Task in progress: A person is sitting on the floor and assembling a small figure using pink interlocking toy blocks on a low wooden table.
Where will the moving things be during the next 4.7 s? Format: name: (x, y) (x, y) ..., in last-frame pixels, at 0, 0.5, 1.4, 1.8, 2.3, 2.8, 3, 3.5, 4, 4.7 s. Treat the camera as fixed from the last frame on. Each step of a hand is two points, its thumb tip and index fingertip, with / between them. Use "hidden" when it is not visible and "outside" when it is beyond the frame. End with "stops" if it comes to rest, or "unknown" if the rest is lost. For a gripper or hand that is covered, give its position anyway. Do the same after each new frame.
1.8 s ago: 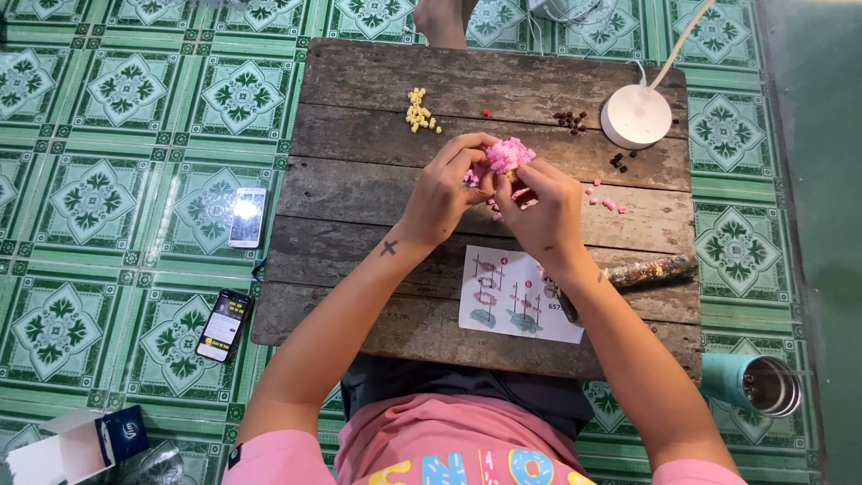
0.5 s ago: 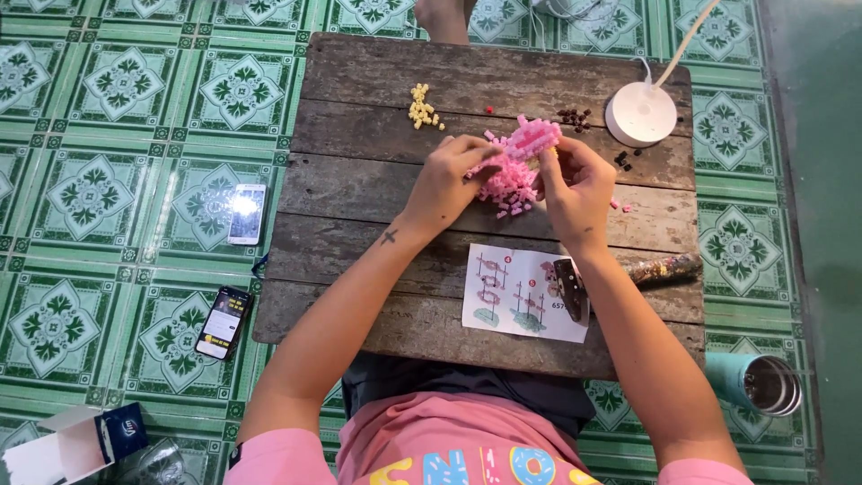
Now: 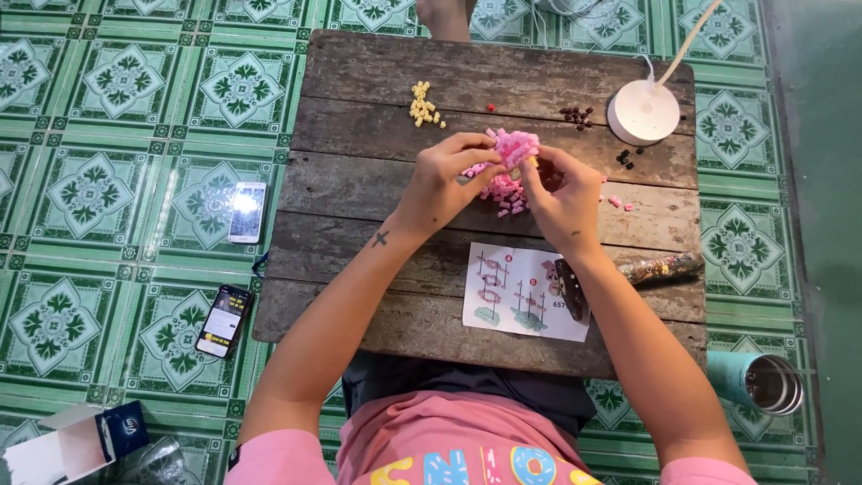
pink block figure body with yellow feet: (519, 154) (513, 157) (441, 246) (448, 243) stops
flat pink interlocking block section: (515, 143) (506, 148) (449, 118) (478, 163) (499, 163) stops
left hand: (501, 165)/(504, 158) (496, 174)/(496, 163) (444, 129)/(443, 100) (496, 170)/(488, 147) (499, 166)/(504, 150) (489, 162)/(492, 146) (498, 172)/(505, 155) (501, 173)/(503, 135) (489, 165)/(497, 150) (499, 175)/(505, 150)
right hand: (524, 160)/(526, 148) (517, 168)/(526, 153) (448, 247)/(446, 226) (504, 176)/(505, 168) (505, 166)/(512, 159) (516, 170)/(510, 161) (508, 169)/(506, 159) (510, 168)/(508, 158) (508, 172)/(504, 161) (511, 174)/(511, 159)

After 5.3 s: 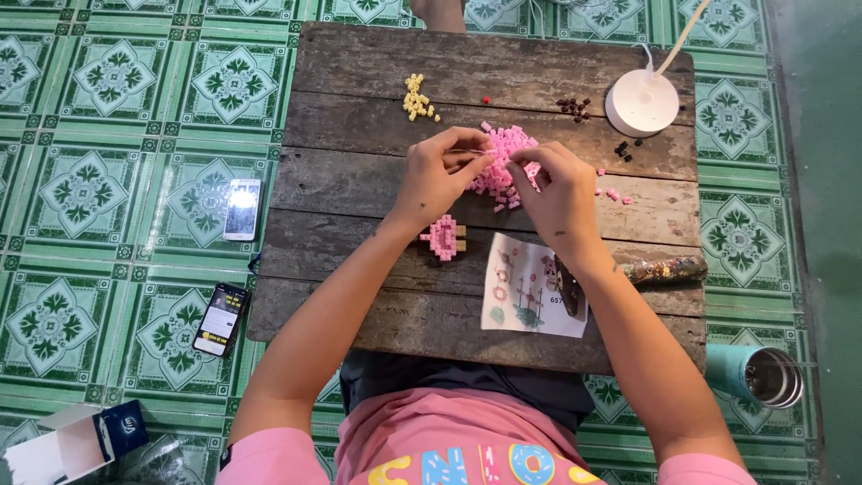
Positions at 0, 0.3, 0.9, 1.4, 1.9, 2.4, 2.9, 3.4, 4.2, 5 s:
left hand: (489, 159)/(490, 136) (493, 166)/(496, 145) (490, 157)/(499, 146) (494, 164)/(499, 153) (489, 158)/(493, 133) (494, 164)/(495, 155) (497, 167)/(504, 154) (485, 158)/(493, 142) (494, 159)/(499, 151) (472, 143)/(475, 140)
right hand: (512, 160)/(511, 156) (512, 164)/(508, 157) (512, 166)/(518, 136) (504, 169)/(510, 139) (504, 168)/(505, 140) (499, 169)/(499, 161) (516, 158)/(512, 142) (507, 160)/(508, 140) (503, 170)/(503, 161) (441, 256)/(438, 223)

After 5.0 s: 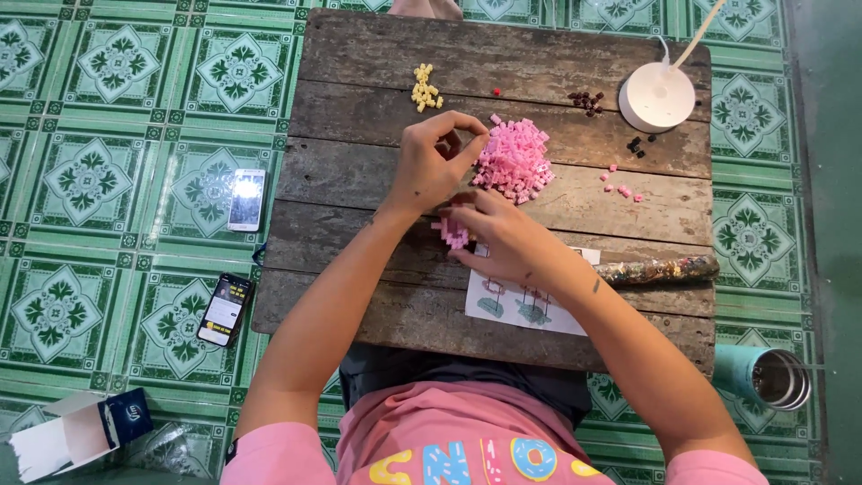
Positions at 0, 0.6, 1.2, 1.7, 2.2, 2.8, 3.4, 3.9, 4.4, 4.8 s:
pink block figure body with yellow feet: (454, 232) (503, 170) (499, 175) (499, 182) (483, 167) (449, 184) hidden hidden (374, 161) (374, 161)
flat pink interlocking block section: (502, 163) (495, 165) (494, 167) (495, 174) (510, 168) (506, 162) (505, 155) (506, 156) (509, 155) (516, 149)
left hand: (482, 135)/(485, 132) (499, 161)/(505, 150) (497, 164)/(501, 153) (505, 173)/(507, 167) (483, 150)/(482, 147) (451, 160)/(465, 166) (416, 161)/(419, 170) (423, 150)/(422, 148) (496, 127)/(508, 123) (512, 147)/(520, 141)
right hand: (448, 251)/(446, 217) (485, 189)/(501, 138) (492, 195)/(501, 155) (488, 200)/(501, 160) (488, 195)/(511, 155) (500, 193)/(523, 161) (525, 157)/(518, 141) (535, 155)/(526, 138) (525, 153)/(523, 139) (526, 153)/(530, 129)

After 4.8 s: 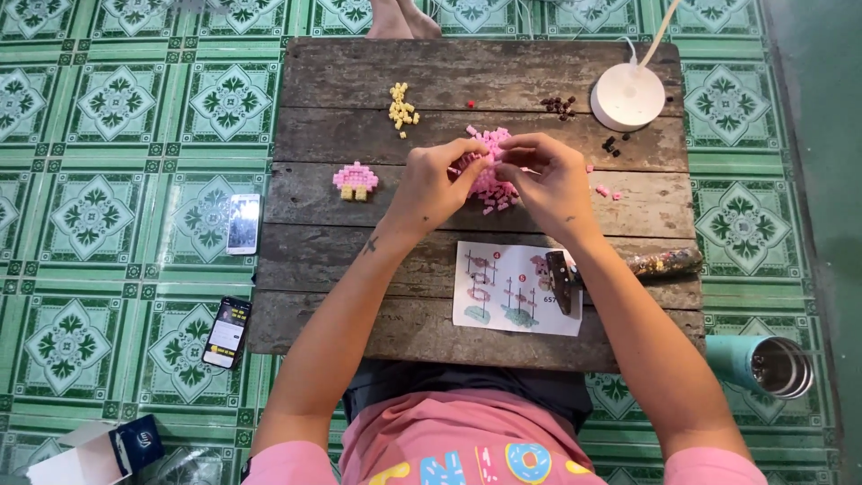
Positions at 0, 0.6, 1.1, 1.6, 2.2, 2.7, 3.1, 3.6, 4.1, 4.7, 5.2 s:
flat pink interlocking block section: (489, 160) (484, 160) (487, 162) (487, 162) (481, 171) (482, 171) (467, 154) (463, 153) (466, 149) (484, 168) (487, 159)
left hand: (485, 158)/(492, 152) (487, 169)/(488, 147) (481, 154)/(485, 140) (489, 162)/(493, 145) (490, 177)/(503, 149) (497, 171)/(507, 152) (470, 150)/(482, 134) (475, 154)/(483, 142) (464, 153)/(482, 131) (487, 179)/(507, 139) (488, 174)/(502, 125)
right hand: (499, 163)/(500, 140) (498, 162)/(504, 149) (498, 165)/(502, 151) (495, 169)/(496, 160) (500, 163)/(501, 160) (500, 163)/(502, 159) (499, 169)/(502, 163) (539, 241)/(562, 242) (517, 214)/(525, 208) (496, 170)/(498, 166) (506, 168)/(507, 166)

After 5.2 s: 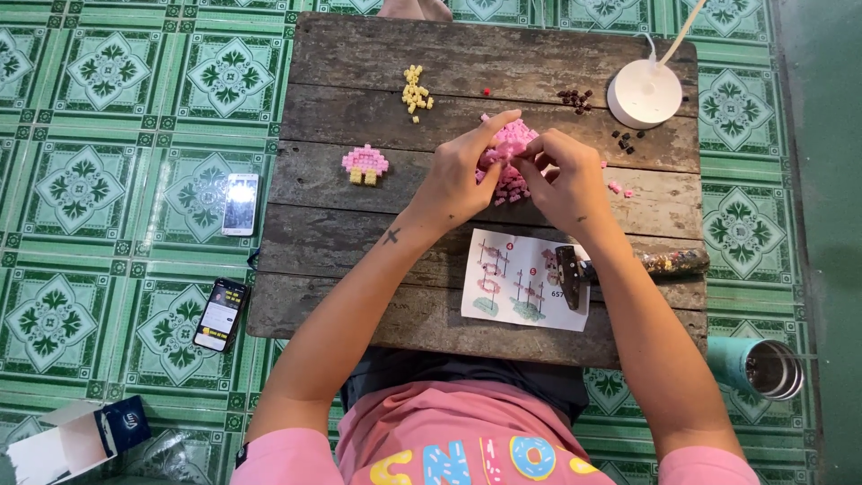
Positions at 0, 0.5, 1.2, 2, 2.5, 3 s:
flat pink interlocking block section: (502, 148) (503, 135) (505, 132) (508, 135) (486, 120) (503, 134)
left hand: (502, 164)/(522, 113) (497, 145)/(502, 105) (501, 147)/(497, 119) (502, 154)/(502, 133) (487, 138)/(486, 120) (497, 146)/(496, 130)
right hand: (521, 159)/(523, 156) (519, 152)/(515, 137) (519, 150)/(518, 135) (514, 151)/(515, 142) (509, 157)/(505, 147) (508, 155)/(507, 149)

